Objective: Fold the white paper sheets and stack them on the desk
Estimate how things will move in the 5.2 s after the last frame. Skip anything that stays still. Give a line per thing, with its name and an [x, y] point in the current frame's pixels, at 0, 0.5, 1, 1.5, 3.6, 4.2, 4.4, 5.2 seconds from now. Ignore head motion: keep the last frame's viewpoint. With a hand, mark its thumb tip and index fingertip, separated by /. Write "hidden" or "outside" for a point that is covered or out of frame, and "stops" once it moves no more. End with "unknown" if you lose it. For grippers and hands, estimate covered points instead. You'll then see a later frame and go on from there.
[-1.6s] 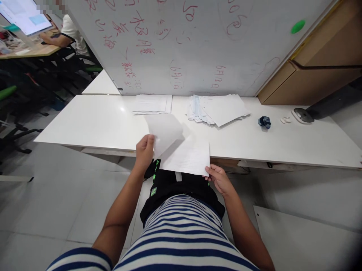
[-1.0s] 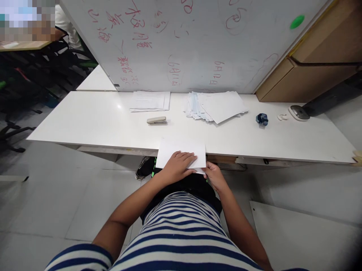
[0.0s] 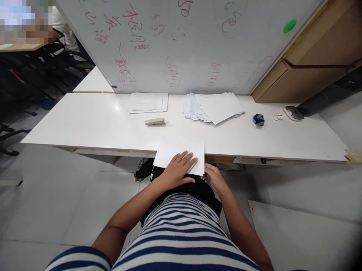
white folded paper sheet: [179, 157] [166, 141] [183, 159] [184, 143] [182, 133] stops
left hand: [194, 180]/[198, 159] [164, 151]/[168, 141] [172, 162]/[170, 157] [166, 148]/[168, 143] [159, 112]/[158, 110] [158, 113]/[159, 111] [159, 113]/[159, 111] [160, 114]/[162, 112]
right hand: [201, 167]/[201, 173] [208, 159]/[198, 165] [195, 163]/[193, 161] [198, 148]/[197, 146] [192, 134]/[192, 133] stops

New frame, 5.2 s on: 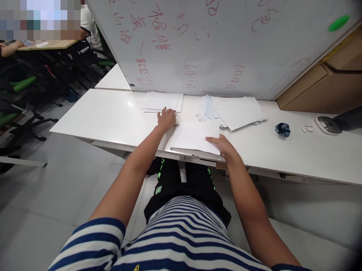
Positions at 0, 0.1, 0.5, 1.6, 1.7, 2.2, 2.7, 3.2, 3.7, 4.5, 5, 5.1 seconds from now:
white folded paper sheet: [196, 138] [196, 139] [206, 140] [222, 149] [221, 149] [210, 146] [166, 95] [163, 103] stops
white folded paper sheet: [239, 112] [239, 112] [239, 112] [239, 112] [239, 112] [239, 112] [239, 112] [239, 112] [237, 114] [211, 146] [211, 150] [209, 148]
left hand: [174, 116]/[176, 113] [173, 115]/[175, 113] [172, 114]/[174, 113] [175, 116]/[173, 124] [175, 117]/[173, 124] [173, 116]/[173, 125] [174, 116]/[173, 122] [173, 116]/[173, 122] [172, 115]/[172, 123] [173, 117]/[174, 119] [186, 169]/[187, 166] [179, 164]/[182, 167]
right hand: [205, 139]/[205, 138] [205, 139]/[205, 137] [215, 140]/[216, 139] [235, 157]/[241, 147] [234, 157]/[239, 147] [223, 152]/[228, 149] [178, 105]/[179, 103] [174, 106]/[178, 94] [227, 133]/[232, 121] [189, 161]/[187, 153] [241, 166]/[238, 171] [237, 164]/[233, 170]

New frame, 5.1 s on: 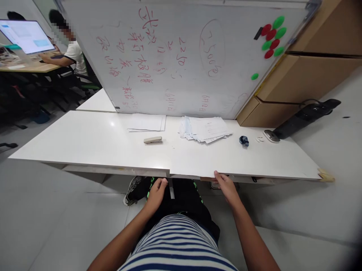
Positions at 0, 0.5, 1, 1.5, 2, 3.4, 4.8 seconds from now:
white folded paper sheet: [192, 161] [189, 166] [187, 170] [181, 153] [181, 160] [181, 171] [181, 169]
left hand: [166, 179]/[168, 182] [173, 173]/[177, 176] [173, 177]/[175, 179] [168, 152]/[167, 149] [164, 157]/[155, 147] [189, 182]/[190, 171] [192, 183]/[193, 175]
right hand: [216, 174]/[214, 180] [209, 180]/[210, 187] [202, 179]/[198, 175] [194, 155]/[192, 152] [195, 172]/[191, 172] [195, 184]/[190, 187] [199, 187]/[196, 186]

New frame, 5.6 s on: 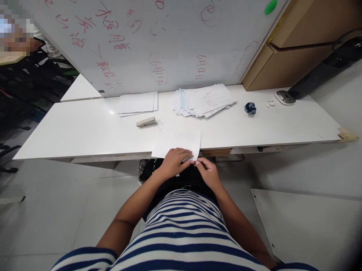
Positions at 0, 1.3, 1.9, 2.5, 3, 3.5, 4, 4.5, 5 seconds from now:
white folded paper sheet: [178, 148] [181, 152] [175, 154] [172, 132] [186, 129] [181, 130] stops
left hand: [194, 162]/[195, 156] [174, 154]/[176, 153] [152, 154]/[162, 158] [160, 140]/[161, 139] [148, 119]/[148, 116] [149, 114]/[147, 113] [152, 115]/[151, 115] stops
right hand: [197, 162]/[194, 163] [202, 164]/[199, 166] [189, 158]/[187, 159] [184, 140]/[184, 138] [196, 134]/[196, 134] [191, 131]/[193, 132] [190, 131]/[192, 131] stops

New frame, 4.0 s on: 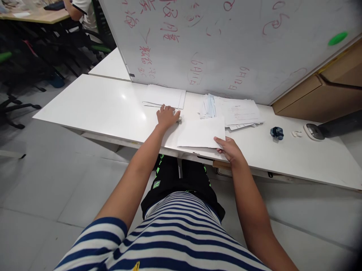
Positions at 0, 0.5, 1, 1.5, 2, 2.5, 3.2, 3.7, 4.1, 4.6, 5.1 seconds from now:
white folded paper sheet: [202, 133] [204, 132] [203, 132] [203, 133] [202, 132] [202, 132] [202, 132] [212, 120] [179, 89] [159, 71] [161, 98]
right hand: [214, 138]/[214, 138] [214, 137]/[214, 138] [213, 137]/[212, 138] [213, 137]/[212, 138] [213, 137]/[212, 138] [213, 137]/[212, 138] [213, 138]/[212, 138] [221, 129]/[221, 128] [181, 89]/[182, 90] [167, 71]/[167, 73] [172, 97]/[174, 96]

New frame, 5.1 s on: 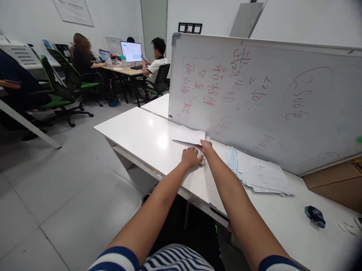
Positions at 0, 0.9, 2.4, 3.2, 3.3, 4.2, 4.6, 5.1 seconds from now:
white paper sheet with red markings: [264, 173] [264, 173] [271, 174] [270, 174] [270, 174] [271, 181] [236, 198] [230, 203]
beige stapler: [195, 160] [193, 159] [196, 157] [195, 157] [195, 157] [195, 157] [196, 156] [204, 161]
left hand: [202, 155]/[197, 155] [199, 155]/[198, 154] [198, 152]/[196, 154] [198, 151]/[196, 154] [198, 152]/[196, 154] [200, 151]/[197, 155] [202, 151]/[198, 153] [207, 182]/[206, 181]
right hand: [199, 139]/[200, 139] [201, 140]/[205, 138] [256, 182]/[252, 178] [257, 183]/[251, 179] [259, 184]/[253, 180] [259, 191]/[254, 187] [204, 200]/[204, 198] [235, 226]/[238, 216]

